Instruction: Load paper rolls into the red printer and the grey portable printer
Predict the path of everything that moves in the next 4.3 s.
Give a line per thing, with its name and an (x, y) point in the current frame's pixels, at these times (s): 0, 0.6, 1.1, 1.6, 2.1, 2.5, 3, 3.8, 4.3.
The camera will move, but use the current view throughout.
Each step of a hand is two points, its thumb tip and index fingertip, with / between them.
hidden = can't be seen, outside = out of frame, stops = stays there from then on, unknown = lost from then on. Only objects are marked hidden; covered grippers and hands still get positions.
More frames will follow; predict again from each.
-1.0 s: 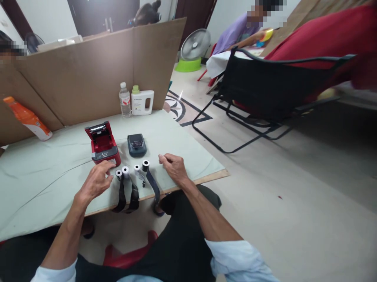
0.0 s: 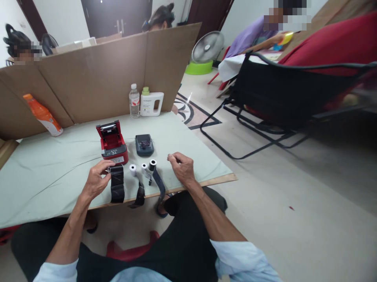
wide black paper roll: (115, 170) (125, 184) (119, 202) (122, 206) (120, 209) (119, 223) (119, 214) (115, 214) (112, 178)
left hand: (110, 173)/(117, 167) (119, 189)/(127, 183) (112, 206)/(131, 197) (114, 211)/(135, 194) (118, 221)/(127, 191) (107, 223)/(130, 209) (115, 226)/(129, 203) (114, 225)/(123, 201) (102, 182)/(111, 173)
right hand: (169, 155)/(169, 163) (129, 184)/(124, 182) (120, 202)/(117, 199) (123, 206)/(118, 204) (123, 207)/(121, 209) (114, 217)/(114, 215) (118, 218)/(114, 215) (115, 215)/(115, 214) (108, 175)/(107, 177)

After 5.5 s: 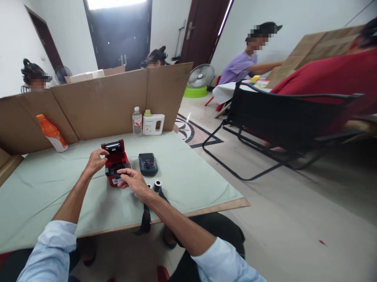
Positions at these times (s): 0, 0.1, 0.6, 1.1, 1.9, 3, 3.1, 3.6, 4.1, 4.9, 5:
red printer with black lid: (117, 163) (117, 163) (117, 165) (117, 166) (117, 168) (80, 178) (73, 182) (74, 182) (75, 178) stops
left hand: (105, 159)/(109, 154) (104, 156)/(104, 150) (105, 159)/(104, 148) (110, 179)/(110, 165) (109, 179)/(109, 165) (74, 192)/(72, 174) (68, 195)/(66, 177) (67, 197)/(63, 181) (93, 200)/(95, 184) (118, 191)/(119, 181) (125, 180)/(125, 170)
right hand: (118, 175)/(117, 173) (117, 177)/(116, 174) (117, 179)/(115, 176) (116, 181)/(115, 177) (130, 174)/(125, 168) (90, 188)/(83, 175) (82, 192)/(77, 178) (102, 177)/(94, 166) (154, 153)/(151, 152) (156, 156)/(154, 156) (156, 156)/(154, 159)

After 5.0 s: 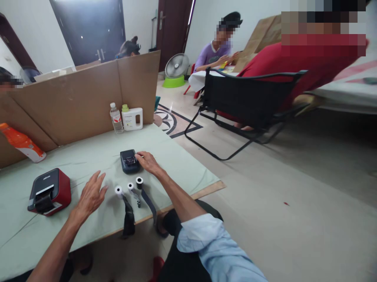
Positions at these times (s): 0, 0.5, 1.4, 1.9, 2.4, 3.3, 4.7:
grey portable printer: (129, 161) (129, 160) (103, 176) stops
left hand: (106, 186)/(106, 174) (128, 173)/(127, 159) (101, 189)/(95, 172) (103, 190)/(94, 173) (104, 192)/(94, 175) (104, 190)/(94, 173) (99, 176)/(100, 175)
right hand: (135, 155)/(135, 158) (134, 156)/(136, 163) (109, 171)/(107, 175) (110, 174)/(106, 174) (119, 170)/(117, 173) (119, 172)/(119, 177) (110, 178)/(101, 168)

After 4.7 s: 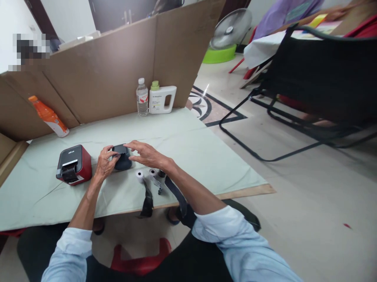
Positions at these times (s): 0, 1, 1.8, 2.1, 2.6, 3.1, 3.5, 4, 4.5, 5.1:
paper roll with long dark tail: (161, 174) (161, 174) (161, 174) (161, 174) (156, 170) (153, 172) hidden hidden hidden hidden
left hand: (118, 155)/(119, 154) (120, 171)/(114, 158) (121, 168)/(115, 157) (121, 167)/(115, 156) (121, 167)/(114, 156) (121, 169)/(114, 157) (122, 170)/(114, 157) (121, 168)/(114, 155) (121, 169)/(115, 156) (113, 163)/(115, 155)
right hand: (131, 158)/(122, 148) (125, 160)/(122, 161) (132, 156)/(127, 149) (156, 165)/(158, 158) (150, 170)/(149, 170) (135, 162)/(130, 152) (125, 166)/(120, 157) (124, 157)/(122, 157) (126, 157)/(122, 156) (127, 160)/(123, 152)

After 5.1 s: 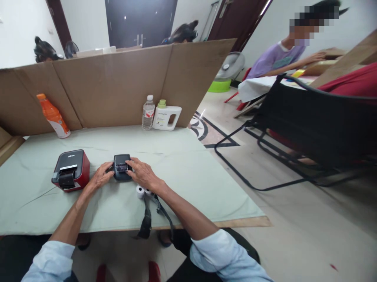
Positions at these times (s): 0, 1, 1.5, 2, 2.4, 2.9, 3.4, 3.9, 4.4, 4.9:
grey portable printer: (122, 168) (123, 167) (123, 166) (125, 166) (125, 167) (126, 165) (126, 164) (137, 161) stops
small dark paper roll: hidden hidden hidden hidden hidden hidden (122, 165) (122, 162) (129, 153) (155, 159)
left hand: (113, 171)/(116, 164) (112, 164)/(114, 164) (112, 164)/(115, 160) unknown
right hand: (128, 171)/(124, 162) (126, 175)/(127, 159) (127, 177)/(128, 159) (127, 176)/(129, 160) (127, 176)/(128, 159) (127, 175)/(129, 157) (128, 170)/(124, 157) (128, 165)/(123, 159) (131, 158)/(129, 148) (161, 156)/(158, 159)

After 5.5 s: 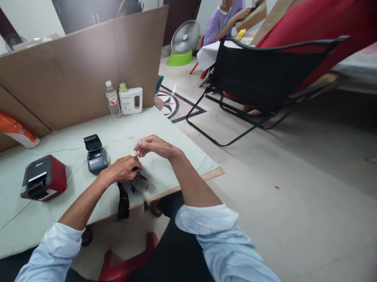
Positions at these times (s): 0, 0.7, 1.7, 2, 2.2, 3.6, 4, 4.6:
small white paper roll: (121, 178) (121, 178) (114, 168) (105, 159) (102, 154) (95, 156) stops
left hand: (133, 171)/(144, 172) (110, 184)/(118, 181) (109, 174)/(116, 167) (106, 162)/(104, 157) (103, 156)/(100, 153) (89, 160)/(94, 154) (90, 161)/(94, 156) (89, 161)/(97, 157)
right hand: (137, 143)/(135, 151) (126, 160)/(129, 163) (123, 165)/(122, 164) (116, 169)/(112, 160) (107, 161)/(105, 155) (102, 161)/(97, 163) stops

